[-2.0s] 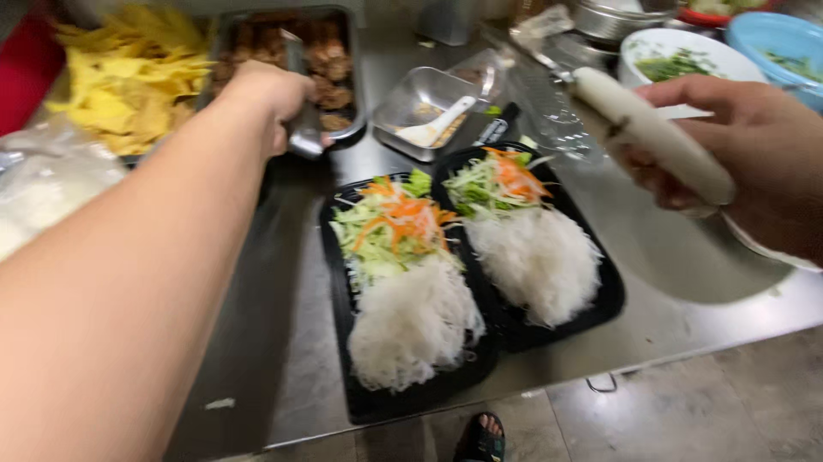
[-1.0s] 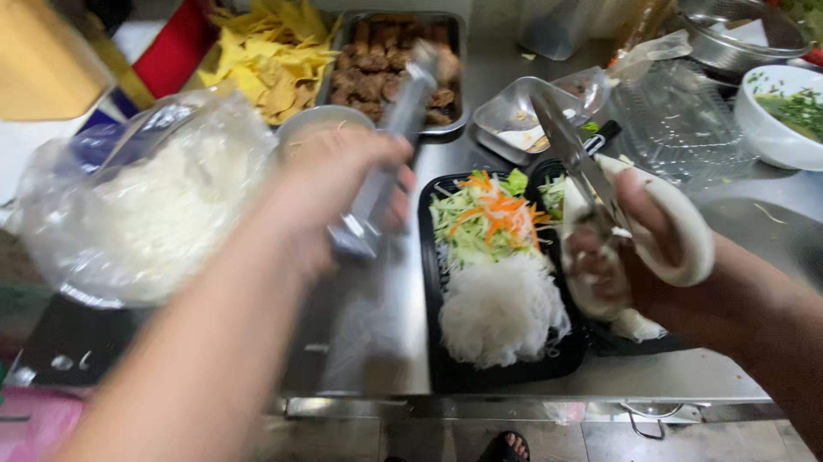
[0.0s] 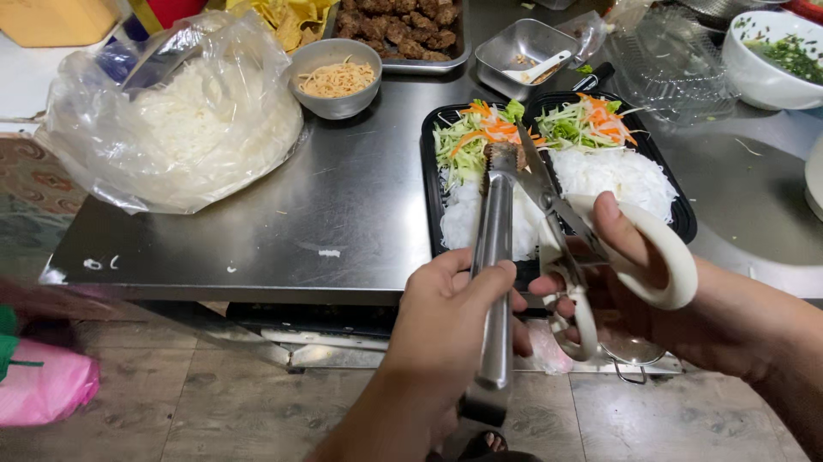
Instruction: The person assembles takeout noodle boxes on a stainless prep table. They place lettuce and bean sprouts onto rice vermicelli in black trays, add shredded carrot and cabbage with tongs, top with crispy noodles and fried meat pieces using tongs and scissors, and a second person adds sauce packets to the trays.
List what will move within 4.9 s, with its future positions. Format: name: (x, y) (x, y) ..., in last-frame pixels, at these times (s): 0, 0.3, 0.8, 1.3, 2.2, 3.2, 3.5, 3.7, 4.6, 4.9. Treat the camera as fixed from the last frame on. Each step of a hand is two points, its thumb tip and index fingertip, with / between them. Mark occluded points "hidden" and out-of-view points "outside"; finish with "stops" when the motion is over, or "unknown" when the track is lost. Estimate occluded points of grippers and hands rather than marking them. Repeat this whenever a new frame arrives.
metal tongs: (494, 263) (418, 171) (425, 82) (551, 63) (459, 67) (567, 78) (574, 94) (623, 48) (387, 145) (346, 162)
white-handled kitchen scissors: (572, 237) (644, 217) (734, 229) hidden hidden (735, 202) stops
small gray bowl of yellow noodles: (334, 78) (334, 78) (334, 78) (334, 78) (341, 81) (426, 106) (432, 97) (427, 95) (367, 77) (520, 62)
fried meat piece: (508, 157) (444, 74) hidden hidden hidden hidden hidden hidden hidden hidden
left hand: (511, 266)/(511, 270) (426, 173)/(427, 183) (437, 72)/(427, 92) (576, 47)/(552, 75) (345, 89)/(351, 101) (385, 92)/(412, 113) (390, 82)/(416, 104) (383, 82)/(407, 100) (318, 58)/(347, 86) (470, 45)/(487, 74)
right hand: (615, 206)/(559, 275) (682, 179)/(604, 224) (741, 238)/(751, 207) (574, 17)/(533, 74) (468, 44)/(449, 93) (558, 94)/(559, 102) (558, 110)/(581, 105) (598, 70)/(602, 76) (473, 110)/(473, 85) (744, 233)/(770, 203)

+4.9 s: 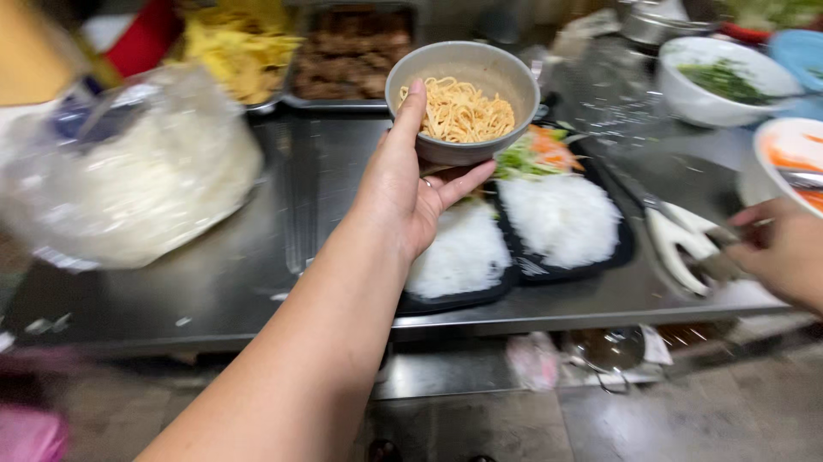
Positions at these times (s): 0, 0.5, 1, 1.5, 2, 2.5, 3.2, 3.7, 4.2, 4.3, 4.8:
metal tongs: (298, 205) (298, 205) (298, 205) (298, 205) (298, 205) (298, 205) (339, 180) (370, 161) (464, 168) (462, 171) (513, 117)
white-handled kitchen scissors: (669, 225) outside (619, 120) (571, 123) (589, 75) (613, 93) (665, 238) stops
small gray bowl of yellow noodles: (462, 101) (505, 119) (481, 123) (470, 124) (462, 130) (466, 136) (253, 128) (217, 178) (382, 148) stops
clump of yellow noodles: hidden hidden hidden hidden hidden hidden hidden hidden (380, 161) (377, 161) (374, 74)
left hand: (414, 87)/(438, 110) (451, 89)/(469, 120) (440, 102)/(444, 131) (431, 104)/(432, 133) (404, 88)/(438, 132) (401, 102)/(446, 140) (157, 116)/(236, 129) (139, 166)/(216, 175) (330, 126)/(356, 150) (331, 126)/(360, 151) (310, 124)/(365, 146)
right hand: (697, 241)/(717, 211) (774, 229)/(795, 153) (621, 233)/(618, 80) (596, 135)/(582, 91) (632, 122)/(557, 28) (662, 118)/(623, 68) (456, 140)/(478, 108) (339, 139)/(349, 163) (466, 172)/(502, 198) (452, 181)/(481, 200) (526, 133)/(517, 150)

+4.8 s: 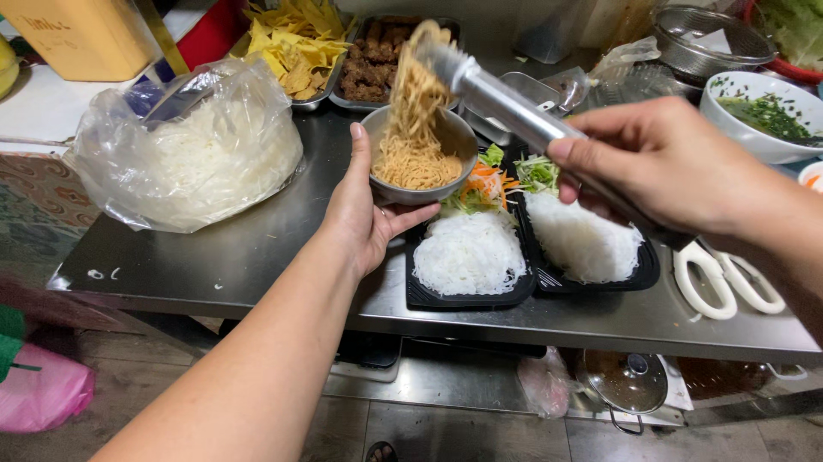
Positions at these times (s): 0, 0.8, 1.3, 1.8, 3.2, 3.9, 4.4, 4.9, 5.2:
metal tongs: (547, 135) (550, 230) (549, 230) (653, 138) outside (696, 185) (728, 189) (604, 172) (565, 159)
small gray bowl of yellow noodles: (417, 154) (361, 172) (380, 135) (442, 138) (544, 152) (454, 124) (450, 124) (483, 157) (462, 163)
clump of yellow noodles: (418, 83) (462, 202) (460, 208) (479, 211) stops
clump of yellow noodles: hidden hidden hidden hidden outside (582, 192) stops
left hand: (353, 125)/(401, 151) (298, 153)/(346, 169) (310, 112)/(363, 134) (386, 105)/(419, 131) (482, 113)/(511, 147) (383, 92)/(433, 121) (380, 93)/(430, 123) (430, 117)/(456, 144) (403, 121)/(435, 144)
right hand: (559, 151)/(549, 168) (579, 254)/(586, 220) (564, 248)/(572, 223) (629, 166)/(634, 150) outside (711, 215)/(699, 170) (765, 217)/(759, 184) (666, 195)/(657, 147) (576, 173)/(579, 137)

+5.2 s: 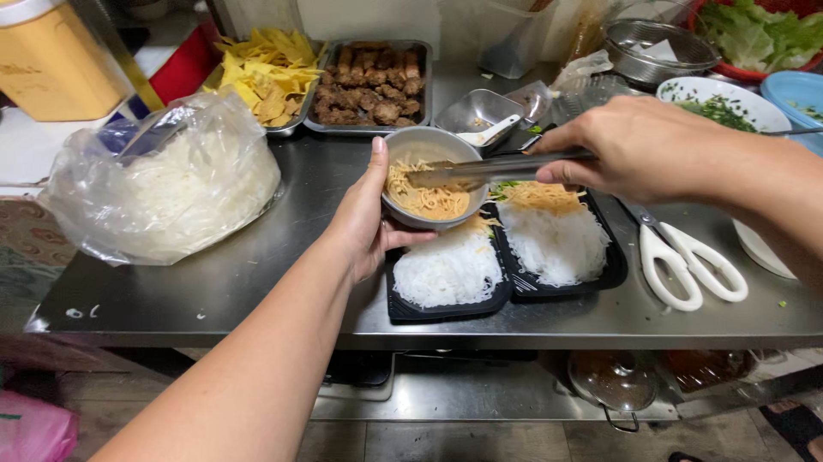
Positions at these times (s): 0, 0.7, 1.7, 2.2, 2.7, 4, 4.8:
metal tongs: (521, 168) (522, 209) (381, 179) (350, 145) (348, 147) (391, 325) (396, 325)
white-handled kitchen scissors: (669, 244) (669, 244) (669, 244) (680, 267) (743, 252) (538, 314) (543, 316)
small gray bowl of yellow noodles: (432, 177) (332, 179) (332, 157) stops
fried meat piece: hidden hidden hidden (382, 106) (381, 109) (462, 240) (460, 241)
left hand: (374, 140)/(408, 160) (284, 159)/(323, 178) (373, 140)/(391, 162) (376, 124)/(372, 145) (375, 124)/(377, 145) (416, 286)/(421, 314) (421, 299)/(412, 321)
right hand: (537, 180)/(539, 146) (530, 216)/(518, 187) (424, 178)/(424, 185) (689, 308)/(708, 278) (722, 237)/(723, 233) (549, 294)/(524, 331) (535, 291)/(524, 336)

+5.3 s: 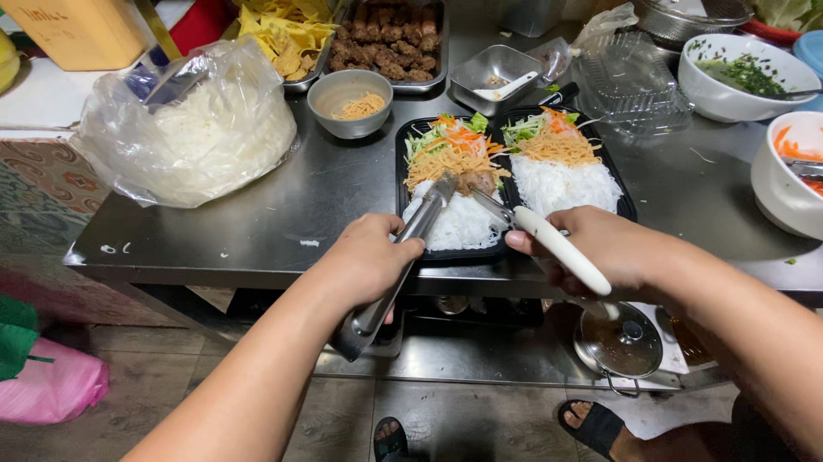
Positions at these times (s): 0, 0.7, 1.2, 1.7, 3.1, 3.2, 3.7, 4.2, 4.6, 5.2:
metal tongs: (401, 257) (318, 134) (354, 55) (382, 64) (398, 216) (395, 228) (393, 287) (370, 276) (403, 289) (392, 291)
white-handled kitchen scissors: (534, 234) (726, 294) (699, 334) (632, 284) (557, 237) (552, 236) (518, 275) (504, 269) (496, 263) (487, 265)
fried meat piece: hidden hidden hidden (425, 68) (453, 94) (445, 112) (432, 179) (428, 187) (425, 193) (416, 192)
left hand: (424, 244)/(411, 241) (359, 114)/(345, 140) (389, 40)/(389, 67) (401, 47)/(408, 74) (416, 176)/(422, 205) (418, 196)/(421, 228) (411, 254)/(418, 283) (388, 247)/(402, 271) (413, 260)/(424, 279) (403, 259)/(413, 280)
right hand: (501, 240)/(527, 266) (660, 333)/(683, 296) (690, 402)/(711, 344) (595, 317)/(637, 298) (610, 245)/(561, 258) (602, 240)/(553, 260) (540, 263)/(517, 290) (539, 237)/(508, 286) (503, 252)/(505, 285) (501, 232)/(496, 292)

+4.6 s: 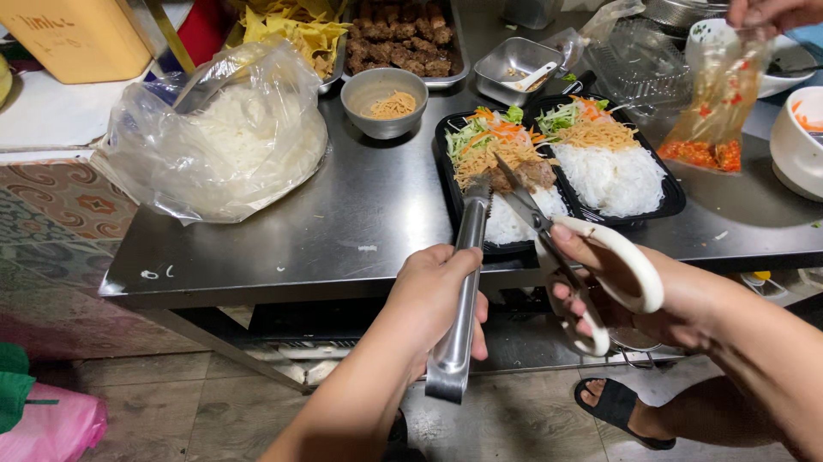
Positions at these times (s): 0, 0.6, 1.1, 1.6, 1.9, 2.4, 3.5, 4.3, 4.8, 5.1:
metal tongs: (463, 280) (454, 283) (456, 282) (428, 264) (413, 260) (412, 245) (418, 47) (377, 50) (401, 56) (404, 51)
white-handled kitchen scissors: (563, 244) (563, 244) (556, 237) (574, 250) (617, 246) (597, 239) (583, 149) (571, 147) (560, 149) (559, 135)
fried meat piece: hidden hidden hidden hidden hidden hidden hidden (444, 27) (444, 34) (457, 13)
left hand: (474, 249)/(479, 268) (465, 249)/(472, 270) (469, 253)/(476, 270) (451, 260)/(427, 262) (430, 257)/(400, 253) (432, 241)/(409, 236) (442, 18)/(442, 35) (423, 51)/(410, 85) (443, 38)/(437, 70) (434, 26)/(430, 60)
right hand: (556, 234)/(554, 266) (561, 214)/(550, 274) (546, 209)/(542, 268) (553, 228)/(584, 285) (614, 242)/(618, 273) (593, 236)/(614, 275) (596, 133)/(578, 155) (567, 138)/(571, 165) (555, 145)/(556, 175) (569, 123)/(552, 154)

